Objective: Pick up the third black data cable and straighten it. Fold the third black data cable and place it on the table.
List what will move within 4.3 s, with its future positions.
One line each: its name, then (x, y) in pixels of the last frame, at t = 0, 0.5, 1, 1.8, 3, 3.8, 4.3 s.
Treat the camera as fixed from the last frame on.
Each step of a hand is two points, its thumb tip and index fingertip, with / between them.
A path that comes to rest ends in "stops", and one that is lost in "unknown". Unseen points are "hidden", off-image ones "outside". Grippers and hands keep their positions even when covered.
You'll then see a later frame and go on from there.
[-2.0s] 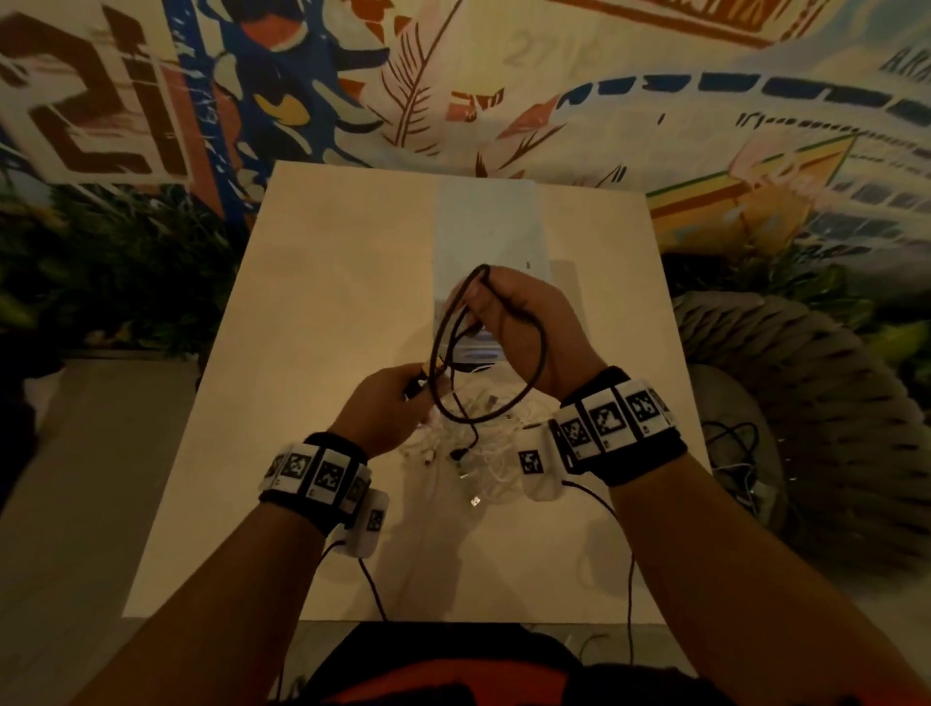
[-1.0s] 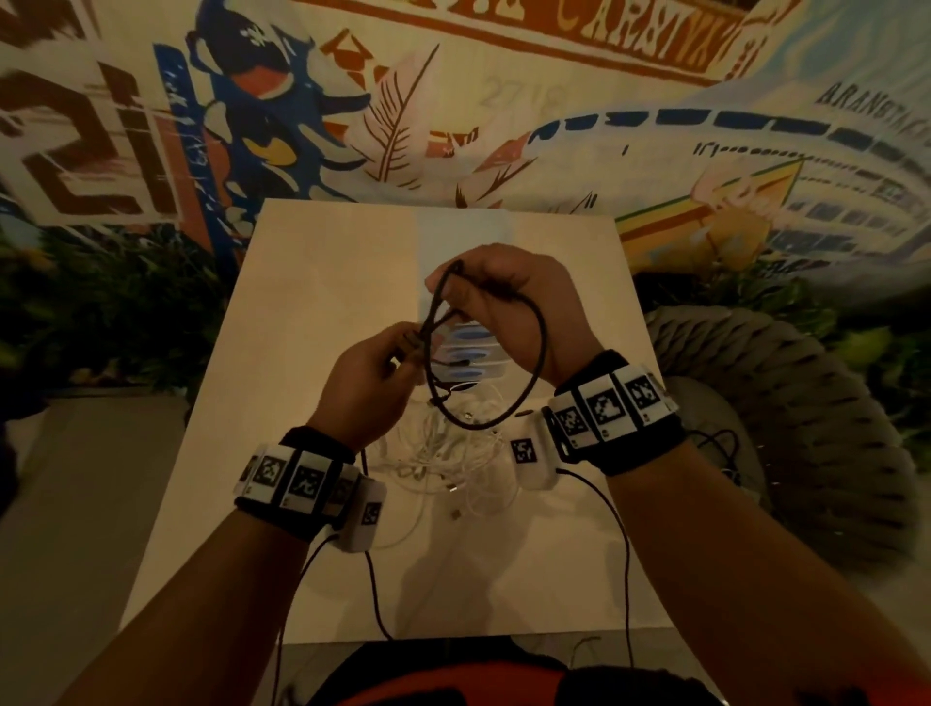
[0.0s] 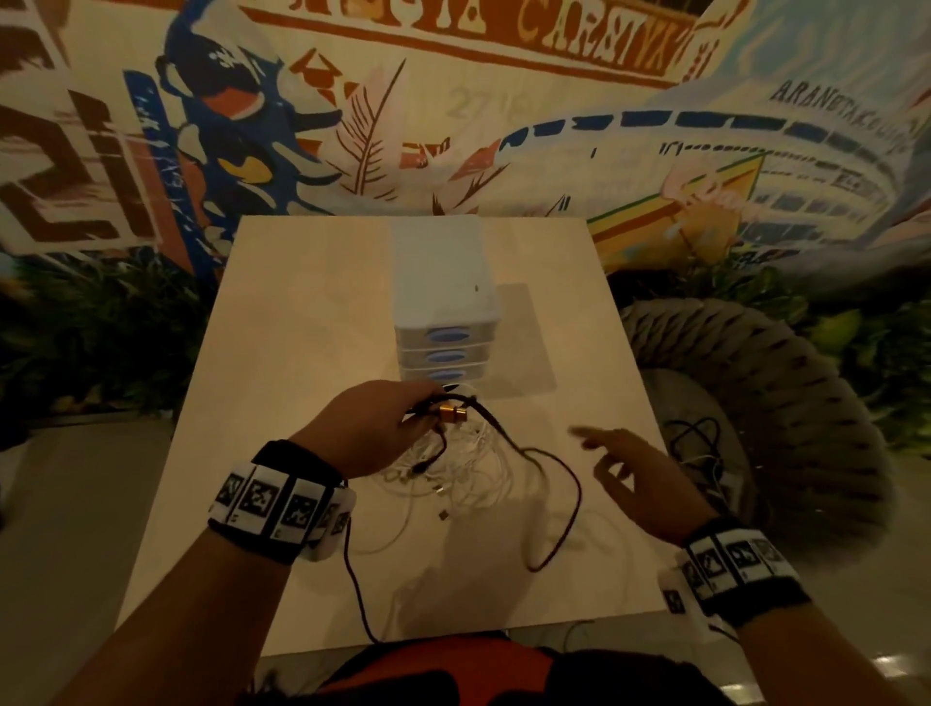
black data cable: (524, 454) (515, 412) (562, 398) (409, 477) (404, 513) (407, 517) (410, 476)
left hand: (436, 410)/(445, 408) (475, 412)/(471, 399) (452, 394)/(447, 389) (352, 296)/(367, 319) (442, 359)/(441, 423) (446, 376)/(463, 365) (376, 358)/(399, 370)
right hand: (595, 473)/(573, 429) (503, 395)/(489, 402) (576, 384)/(557, 399) outside (443, 405)/(446, 348) (427, 375)/(416, 319) (422, 488)/(448, 522)

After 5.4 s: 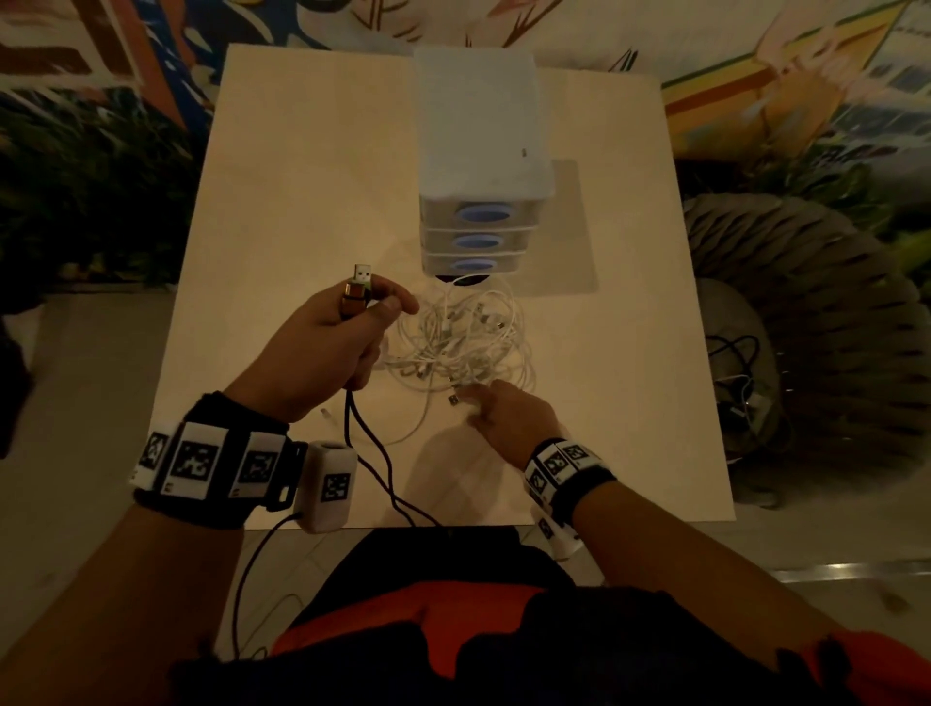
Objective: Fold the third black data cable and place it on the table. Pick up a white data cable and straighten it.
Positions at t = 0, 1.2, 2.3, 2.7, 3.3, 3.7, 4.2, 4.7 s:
black data cable: (371, 437) (413, 429) (432, 380) (412, 376) (381, 399) (414, 401) (412, 388) (415, 400)
white data cable: hidden (563, 277) (468, 234) (443, 235) (479, 249) (515, 226) (467, 206) (533, 247)
left hand: (385, 299)/(409, 312) (466, 295)/(483, 299) (468, 202)/(490, 243) (417, 171)/(448, 210) (417, 238)/(430, 218) (486, 246)/(497, 264) (446, 196)/(467, 218) (493, 238)/(511, 241)
right hand: (470, 416)/(460, 395) (615, 229)/(621, 227) (474, 329)/(478, 300) (450, 338)/(440, 307) (510, 194)/(489, 196) (484, 214)/(480, 162) (472, 314)/(469, 295) (493, 311)/(492, 242)

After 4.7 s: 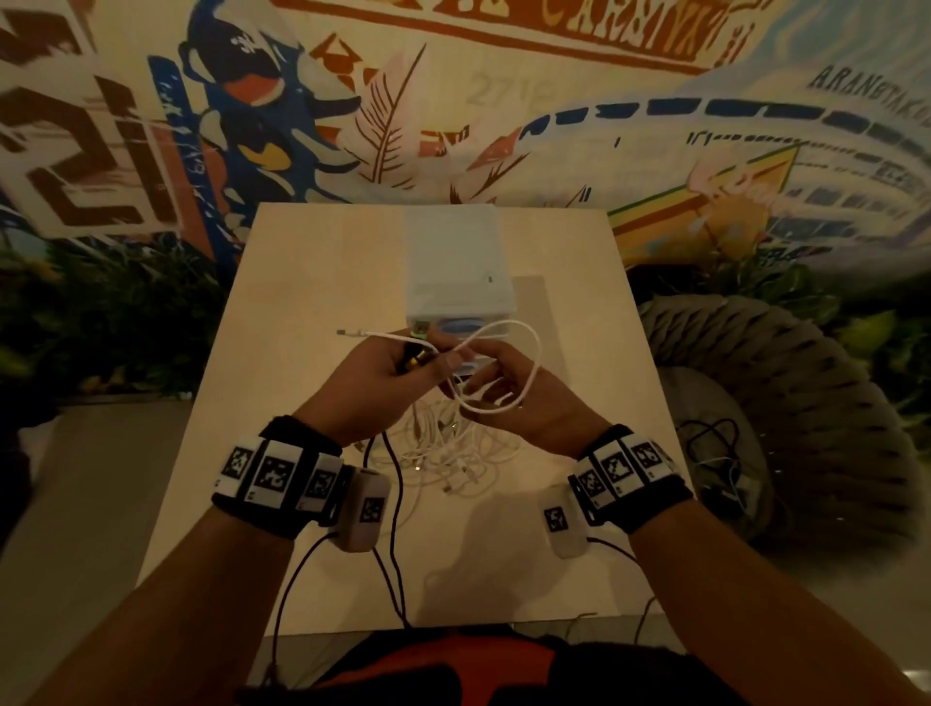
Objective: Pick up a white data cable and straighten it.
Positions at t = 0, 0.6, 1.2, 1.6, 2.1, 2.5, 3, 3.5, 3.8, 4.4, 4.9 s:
black data cable: (396, 488) (377, 470) (387, 450) (394, 473) (406, 499) (419, 508) (407, 505) (469, 525) (463, 516) (451, 513) (473, 506)
white data cable: (492, 357) (528, 366) (464, 477) (434, 511) (437, 545) (438, 534) (443, 544) (452, 419) (488, 515) (467, 505) (473, 521)
left hand: (456, 353)/(471, 354) (392, 310)/(412, 323) (357, 292)/(383, 304) (444, 328)/(462, 357) (469, 396)/(474, 415) (469, 364)/(482, 381) (482, 377)/(486, 369) (450, 337)/(470, 336) (424, 325)/(451, 357) (425, 317)/(438, 353) (447, 351)/(461, 368)
right hand: (465, 409)/(462, 352) (567, 442)/(569, 441) (541, 595)/(548, 590) (539, 521)/(526, 457) (435, 353)/(405, 324) (464, 351)/(442, 289) (457, 385)/(443, 320) (414, 411)/(404, 358) (418, 395)/(410, 426) (423, 407)/(396, 382) (440, 389)/(431, 413)

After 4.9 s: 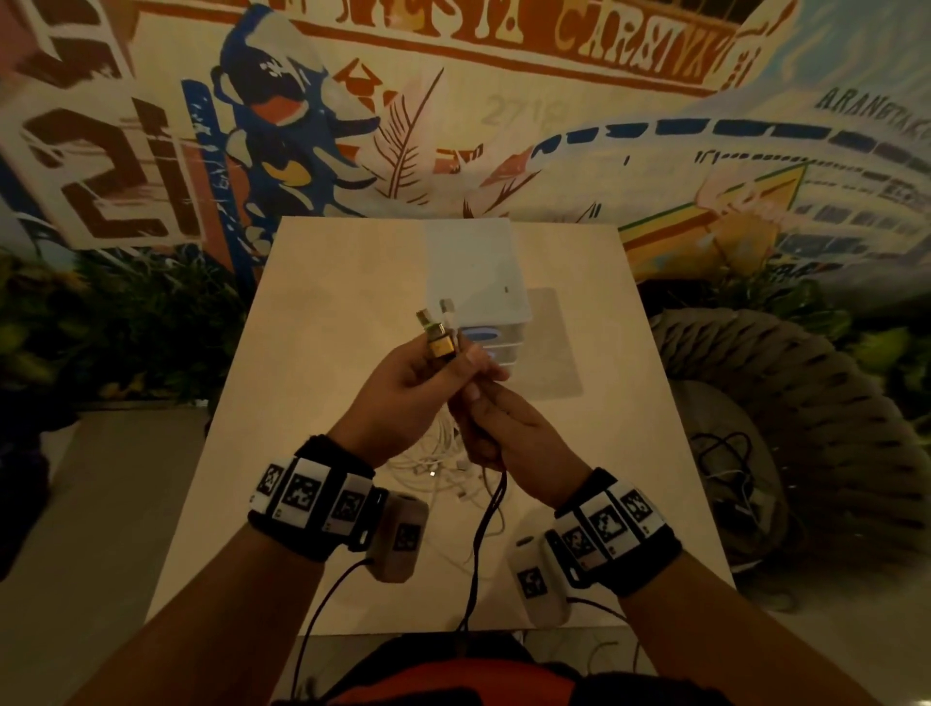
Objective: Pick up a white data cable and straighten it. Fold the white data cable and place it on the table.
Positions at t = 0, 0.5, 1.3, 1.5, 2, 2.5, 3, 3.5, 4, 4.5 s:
black data cable: (495, 502) (483, 487) (444, 506) (448, 477) (443, 530) (432, 555) (387, 544) (374, 536) (409, 529) (418, 516)
white data cable: (495, 517) (501, 488) (470, 500) (441, 470) (456, 542) (423, 548) (395, 550) (381, 542) (402, 539) (415, 526)
tangle of white cables: (441, 466) (441, 466) (441, 466) (441, 466) (441, 466) (441, 466) (441, 466) (386, 419) (419, 401) (457, 417)
left hand: (471, 353)/(484, 370) (467, 351)/(485, 389) (424, 340)/(453, 348) (388, 326)/(413, 353) (383, 372)/(392, 395) (376, 398)/(385, 421) (373, 414)/(383, 436) (362, 415)/(372, 436) (428, 402)/(441, 412) (448, 407)/(458, 422)
right hand: (462, 390)/(454, 413) (456, 330)/(448, 263) (423, 429)/(412, 395) (429, 487)/(448, 523) (527, 623)/(552, 668) (535, 651)/(553, 635) (459, 424)/(469, 432) (452, 431)/(466, 434) (476, 431)/(470, 438) (480, 443)/(476, 446)

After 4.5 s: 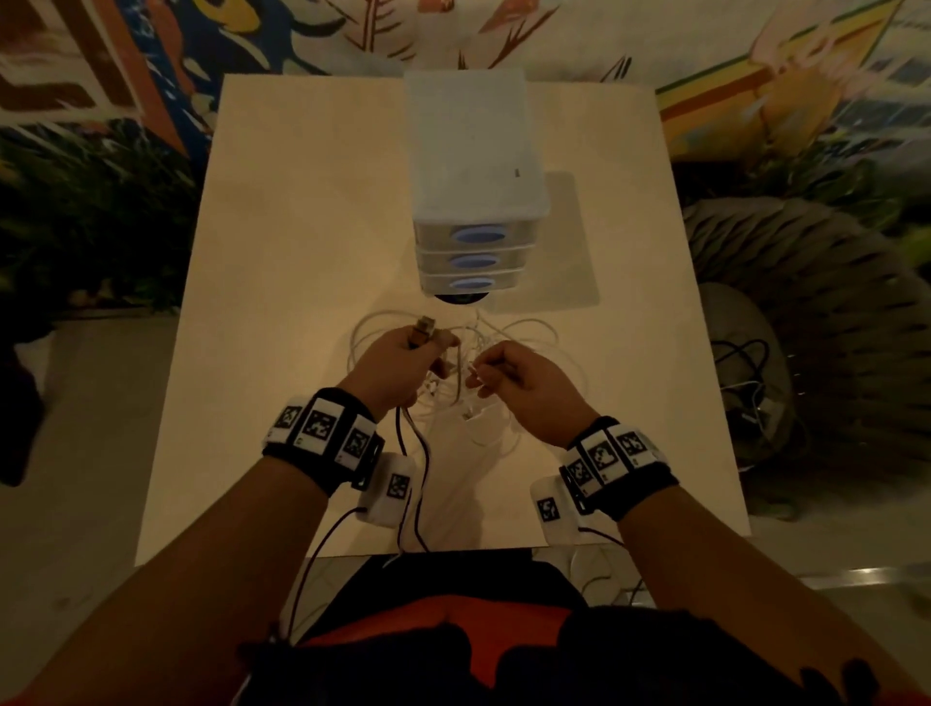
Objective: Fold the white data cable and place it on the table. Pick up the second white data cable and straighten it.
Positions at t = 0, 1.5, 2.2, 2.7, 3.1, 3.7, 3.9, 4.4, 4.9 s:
black data cable: (415, 448) (388, 465) (389, 464) (385, 464) (386, 462) (406, 436) (387, 394) (381, 424) (400, 418)
white data cable: (412, 459) (391, 458) (390, 474) (380, 478) (382, 472) (401, 443) (384, 403) (380, 432) (399, 430)
white data cable: hidden hidden hidden hidden (466, 296) (473, 258) (477, 258) (503, 113) (413, 100)
tangle of white cables: (458, 367) (452, 373) (463, 376) (457, 379) (472, 365) (485, 399) stops
left hand: (445, 327)/(457, 342) (415, 330)/(417, 355) (423, 362)/(420, 371) (420, 373)/(424, 365) (411, 334)/(410, 342) (438, 277)/(457, 299) (377, 219)/(409, 252) (424, 255)/(423, 298) (462, 248)/(461, 282)
right hand: (483, 368)/(478, 371) (468, 374)/(469, 389) (507, 319)/(490, 308) (470, 342)/(475, 343) (497, 273)/(503, 282) (506, 236)/(532, 260) (513, 307)/(533, 335) (590, 114)/(553, 183) (490, 241)/(518, 166)

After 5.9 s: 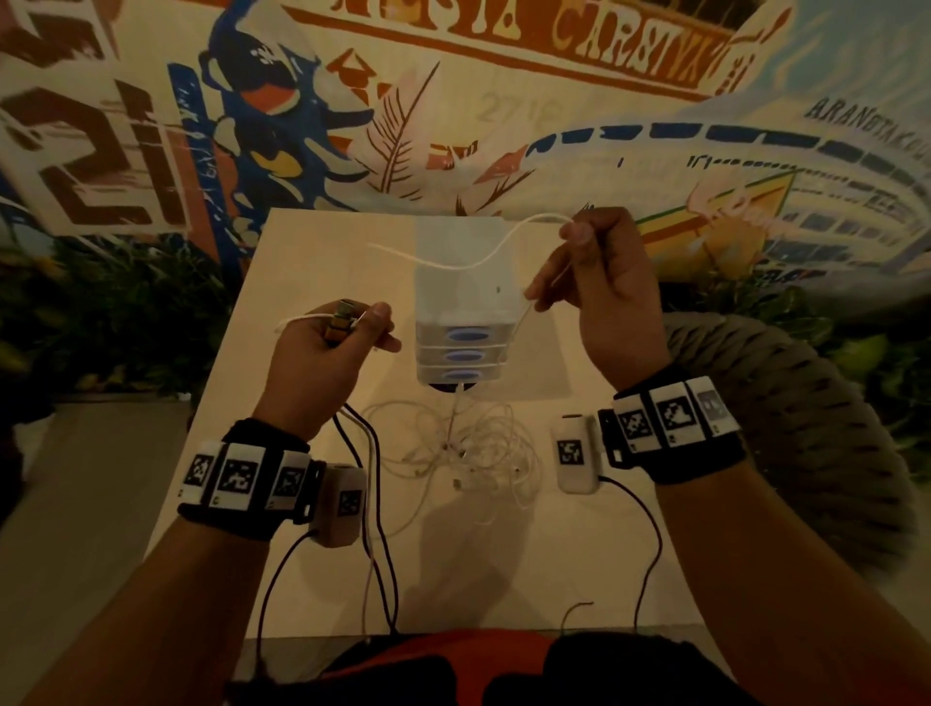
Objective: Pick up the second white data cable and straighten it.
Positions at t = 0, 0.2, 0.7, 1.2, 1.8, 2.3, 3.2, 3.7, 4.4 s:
black data cable: (367, 451) (387, 463) (414, 471) (382, 466) (383, 477) (396, 488) (454, 493) (447, 505) (446, 506)
white data cable: (370, 473) (382, 478) (408, 478) (380, 481) (383, 500) (410, 504) (460, 516) stops
white data cable: (531, 240) (536, 239) (465, 320) (604, 330) (483, 483) (457, 399) (469, 464) (469, 505) (471, 520)
left hand: (379, 305)/(389, 329) (442, 341)/(430, 364) (477, 348)/(471, 365) (427, 330)/(422, 378) (444, 335)/(431, 400) (445, 322)/(453, 390) (474, 333)/(505, 361) (470, 333)/(477, 398) (492, 364)/(481, 395)
right hand: (578, 227)/(562, 241) (588, 233)/(572, 243) (490, 340)/(486, 313) (696, 268)/(659, 295) (620, 605)/(627, 606) (472, 408)/(453, 414) (487, 381)/(484, 365) (493, 349)/(491, 324) (460, 342)/(435, 292)

